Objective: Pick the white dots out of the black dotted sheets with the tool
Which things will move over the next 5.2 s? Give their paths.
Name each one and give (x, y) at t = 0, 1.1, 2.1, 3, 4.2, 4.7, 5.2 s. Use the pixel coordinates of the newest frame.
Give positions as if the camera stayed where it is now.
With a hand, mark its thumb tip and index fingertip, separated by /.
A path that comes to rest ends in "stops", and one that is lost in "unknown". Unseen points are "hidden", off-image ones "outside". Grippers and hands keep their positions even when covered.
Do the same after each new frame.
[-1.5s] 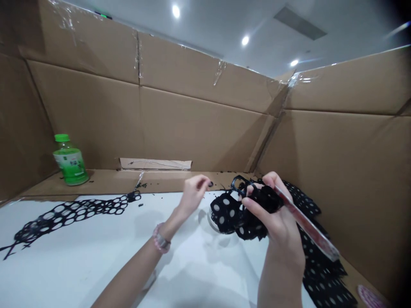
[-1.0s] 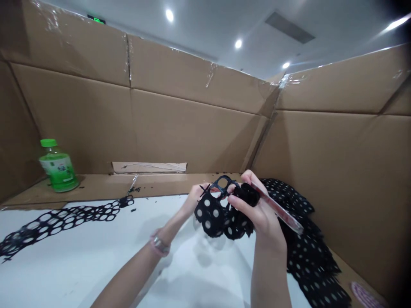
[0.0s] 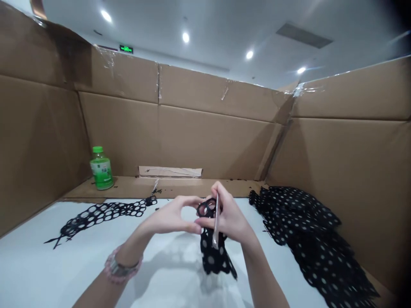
black dotted perforated sheet: (213, 244) (184, 243) (180, 227) (176, 223) (172, 227) (173, 233) (176, 229)
long red and silver picking tool: (216, 219) (231, 207) (209, 191) (221, 234) (224, 208) (215, 199) (222, 203)
left hand: (199, 234)/(206, 210) (195, 201)/(191, 212) (171, 185)/(168, 198) (169, 192)/(164, 206) (172, 193)/(166, 201) (166, 184)/(162, 191) (177, 196)/(163, 187)
right hand: (192, 228)/(216, 200) (226, 177)/(227, 189) (195, 184)/(196, 198) (189, 201)/(189, 214) (190, 197)/(192, 209) (195, 191)/(196, 206) (199, 197)/(200, 211)

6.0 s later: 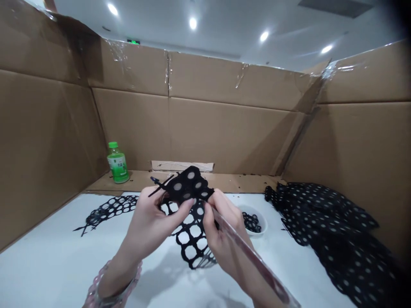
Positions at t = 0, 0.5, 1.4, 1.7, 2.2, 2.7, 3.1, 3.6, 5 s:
black dotted perforated sheet: (191, 217) (193, 222) (187, 217) (190, 217) (185, 205) (189, 215) (195, 220) (190, 221) (189, 216)
long red and silver picking tool: (249, 253) (252, 203) (247, 207) (251, 209) (233, 255) (257, 207) (264, 215) (256, 212) (254, 209)
left hand: (190, 199)/(183, 204) (192, 183)/(186, 180) (183, 182)/(166, 168) (191, 193)/(173, 168) (190, 197)/(175, 172) (188, 187)/(171, 164) (201, 208)/(192, 174) (197, 196)/(181, 169) (186, 179)/(175, 168)
right hand: (208, 205)/(213, 220) (221, 191)/(224, 207) (214, 198)/(221, 214) (214, 197)/(222, 214) (203, 209)/(204, 227) (223, 199)/(229, 215) (219, 200)/(225, 217) (215, 201)/(222, 217) (216, 196)/(221, 212)

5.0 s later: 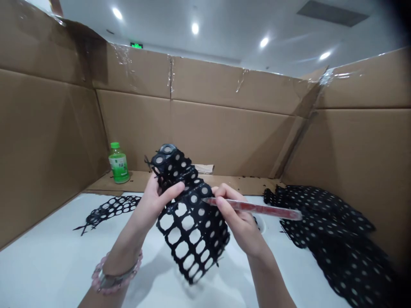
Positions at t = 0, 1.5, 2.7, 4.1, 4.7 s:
black dotted perforated sheet: (190, 214) (187, 210) (197, 218) (201, 227) (211, 251)
long red and silver picking tool: (252, 208) (249, 233) (263, 222) (264, 212) (255, 203)
left hand: (188, 179)/(177, 168) (190, 190)/(166, 169) (197, 201)/(181, 163) (200, 207)/(203, 177) (205, 212)/(215, 209)
right hand: (216, 196)/(220, 211) (209, 202)/(214, 216) (220, 207)/(230, 224) (225, 200)/(233, 216) (228, 199)/(232, 210)

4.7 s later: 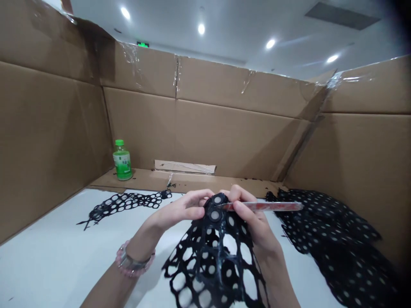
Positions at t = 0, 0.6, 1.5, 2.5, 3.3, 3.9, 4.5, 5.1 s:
black dotted perforated sheet: (215, 252) (206, 230) (197, 228) (199, 219) (195, 199) (200, 234) (189, 227) (190, 230)
long red and silver picking tool: (261, 206) (255, 208) (267, 256) (270, 226) (269, 213) (261, 213) (251, 253) (261, 210)
left hand: (210, 212)/(218, 210) (201, 212)/(196, 213) (195, 206)/(185, 215) (200, 210)/(187, 214) (192, 190)/(187, 184) (203, 212)/(202, 211) (200, 208)/(198, 205) (197, 209)/(196, 208)
right hand: (233, 200)/(237, 212) (224, 205)/(230, 220) (216, 213)/(225, 229) (221, 209)/(230, 224) (230, 196)/(233, 212) (223, 206)/(226, 221) (216, 214)/(216, 231) (224, 197)/(219, 207)

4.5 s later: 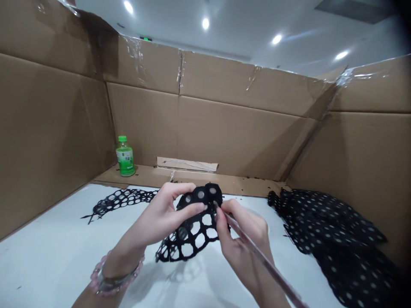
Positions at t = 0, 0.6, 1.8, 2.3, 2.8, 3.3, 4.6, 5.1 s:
black dotted perforated sheet: (195, 224) (195, 228) (201, 233) (197, 233) (193, 237) (206, 223) (288, 241) (306, 251)
long red and silver picking tool: (258, 253) (270, 210) (272, 216) (280, 237) (280, 251) (256, 225) (402, 240) (399, 224)
left hand: (205, 205)/(203, 202) (202, 206)/(201, 206) (209, 197)/(201, 204) (209, 199)/(200, 207) (209, 197)/(207, 202) (208, 187)/(201, 195) (216, 177)/(216, 183) unknown
right hand: (222, 212)/(222, 229) (231, 195)/(225, 205) (228, 199)/(227, 213) (223, 205)/(221, 216) (224, 207)/(220, 216) (226, 190)/(237, 200) (328, 205)/(351, 203) (339, 204)/(342, 200)

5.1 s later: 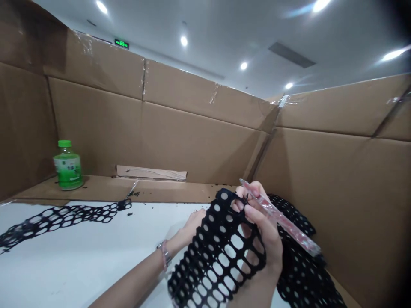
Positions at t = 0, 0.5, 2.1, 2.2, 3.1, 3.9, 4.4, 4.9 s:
black dotted perforated sheet: (217, 255) (195, 228) (224, 254) (219, 248) (190, 212) (190, 214) (164, 227) (183, 214)
long red and silver picking tool: (281, 218) (237, 220) (272, 229) (271, 224) (229, 219) (243, 231) (229, 229) (228, 234)
right hand: (246, 205)/(252, 201) (205, 203)/(219, 197) (234, 211)/(243, 204) (238, 205)/(241, 200) (192, 196)/(206, 194) (201, 195)/(214, 190) (187, 205)/(204, 202) (190, 196)/(208, 197)

